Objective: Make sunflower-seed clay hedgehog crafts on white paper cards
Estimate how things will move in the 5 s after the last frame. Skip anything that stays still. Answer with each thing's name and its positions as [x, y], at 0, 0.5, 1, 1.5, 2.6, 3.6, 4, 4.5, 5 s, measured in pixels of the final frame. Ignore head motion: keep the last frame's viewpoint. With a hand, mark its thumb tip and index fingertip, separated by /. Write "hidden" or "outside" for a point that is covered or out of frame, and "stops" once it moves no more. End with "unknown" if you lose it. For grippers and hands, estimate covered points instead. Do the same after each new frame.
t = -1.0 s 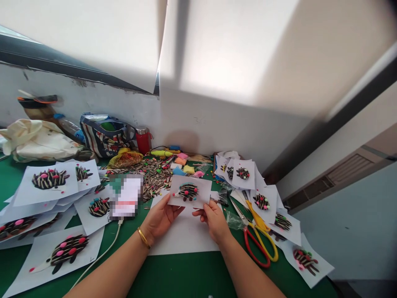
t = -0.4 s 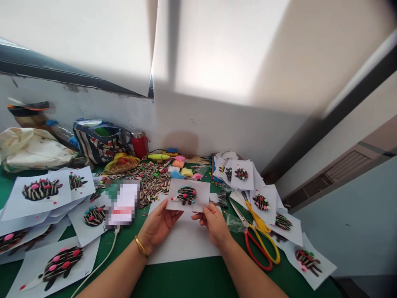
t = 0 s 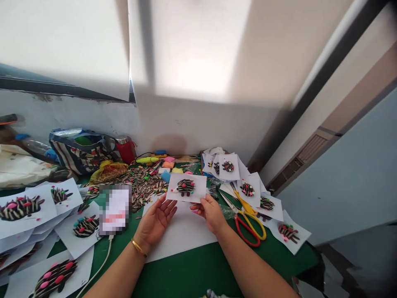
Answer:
white card with seed hedgehog and teal and pink clay dots: [186, 188] [182, 197] [174, 198] hidden [32, 277] stops
left hand: [162, 200]/[165, 197] [176, 214]/[180, 210] [169, 212]/[171, 208] [154, 209]/[162, 205] unknown
right hand: [198, 197]/[196, 198] [194, 208]/[191, 204] [185, 211]/[183, 208] unknown

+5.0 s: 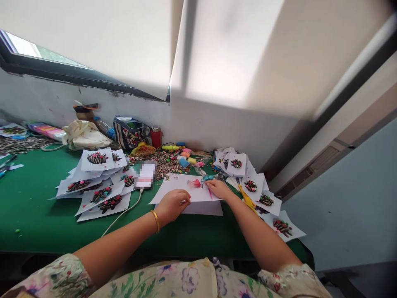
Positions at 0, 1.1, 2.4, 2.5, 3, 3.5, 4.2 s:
blank white paper sheet: [186, 190] [182, 195] [186, 177] [185, 177] [187, 185] [182, 188] [183, 183]
left hand: [188, 202]/[190, 205] [174, 216]/[179, 218] [161, 188]/[161, 191] [161, 188]/[161, 191] [152, 183]/[156, 191] unknown
right hand: [208, 184]/[203, 184] [187, 189]/[179, 189] unknown

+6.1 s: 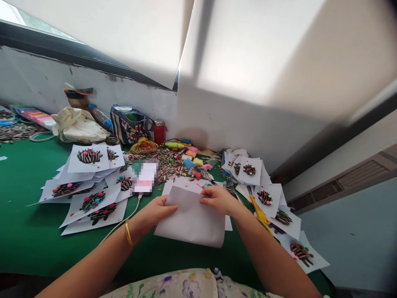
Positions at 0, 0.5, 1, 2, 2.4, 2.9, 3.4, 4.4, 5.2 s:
blank white paper sheet: [192, 217] [192, 218] [192, 219] [190, 198] [190, 200] [187, 208] [187, 209] [193, 198] [189, 202]
left hand: [181, 207]/[185, 202] [180, 208]/[185, 203] [181, 209]/[185, 205] [184, 195]/[183, 188] [183, 196]/[183, 189] [178, 188]/[176, 184] [175, 187]/[173, 184] [177, 189]/[178, 191] [176, 187]/[176, 184]
right hand: [201, 201]/[201, 202] [201, 203]/[201, 202] [202, 203]/[200, 203] [203, 193]/[203, 193] [204, 193]/[202, 192] [198, 197]/[199, 200] [198, 197]/[198, 200] [205, 192]/[204, 192] [202, 195]/[202, 197]

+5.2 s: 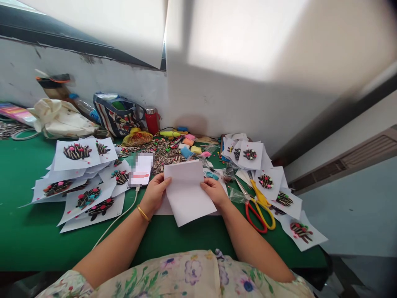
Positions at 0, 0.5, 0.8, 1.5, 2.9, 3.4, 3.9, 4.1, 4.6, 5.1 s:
blank white paper sheet: [187, 192] [187, 195] [187, 193] [195, 182] [182, 211] [189, 205] [185, 212] [184, 208] [188, 213] [201, 191]
left hand: [172, 178]/[173, 175] [168, 173]/[166, 174] [166, 170]/[166, 172] [182, 187]/[183, 190] [182, 186]/[184, 190] [172, 192]/[173, 195] [187, 195]/[185, 198] [181, 193]/[180, 197] [178, 193]/[180, 197] [174, 184]/[175, 174]
right hand: [200, 184]/[201, 186] [199, 186]/[200, 188] [200, 185]/[200, 186] [209, 179]/[206, 177] [198, 188]/[194, 181] [210, 186]/[205, 189] [198, 193]/[197, 197] [211, 186]/[207, 188] [207, 192]/[202, 190] [228, 184]/[223, 181]

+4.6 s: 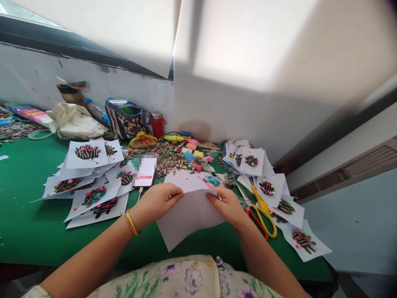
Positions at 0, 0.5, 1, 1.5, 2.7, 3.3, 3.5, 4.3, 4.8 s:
blank white paper sheet: [189, 214] [202, 194] [192, 192] [197, 180] [174, 167] [168, 164] [168, 163] [168, 164] [175, 166]
scissors with one red and one yellow handle: [253, 210] [253, 210] [253, 210] [253, 210] [236, 209] [206, 215] [205, 213] [206, 213] [206, 208]
left hand: [180, 195]/[182, 199] [177, 185]/[178, 176] [175, 181]/[175, 178] [191, 185]/[194, 181] [174, 174]/[176, 170] [169, 172]/[173, 166] [170, 172]/[172, 166] [169, 172]/[171, 167] [173, 174]/[175, 168]
right hand: [208, 194]/[204, 193] [229, 188]/[225, 185] [218, 196]/[217, 185] [220, 194]/[213, 190] [239, 224]/[234, 209] [224, 229]/[210, 217] [222, 228]/[209, 216] [224, 228]/[209, 216] [224, 221]/[208, 211]

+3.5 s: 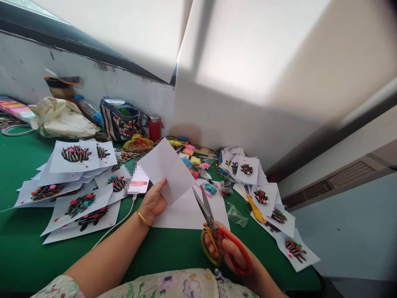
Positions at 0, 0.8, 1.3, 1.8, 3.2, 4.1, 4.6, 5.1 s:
blank white paper sheet: [167, 170] [167, 170] [174, 173] [175, 173] [181, 179] [182, 181] [187, 184] [186, 185]
scissors with one red and one yellow handle: [214, 228] [216, 228] [215, 223] [217, 218] [217, 214] [217, 217] [218, 214] [218, 214]
left hand: [168, 179]/[171, 172] [168, 179]/[170, 173] [172, 181]/[173, 175] [173, 182]/[173, 176] [179, 186]/[180, 181] [179, 187]/[181, 182] [183, 190]/[184, 185] [182, 190]/[184, 185]
right hand: [224, 242]/[209, 228] [226, 241]/[209, 228] [226, 234]/[208, 222] [228, 221]/[207, 219] [229, 218]/[208, 215] [233, 221]/[210, 226] [230, 217]/[212, 225] [236, 221]/[214, 229]

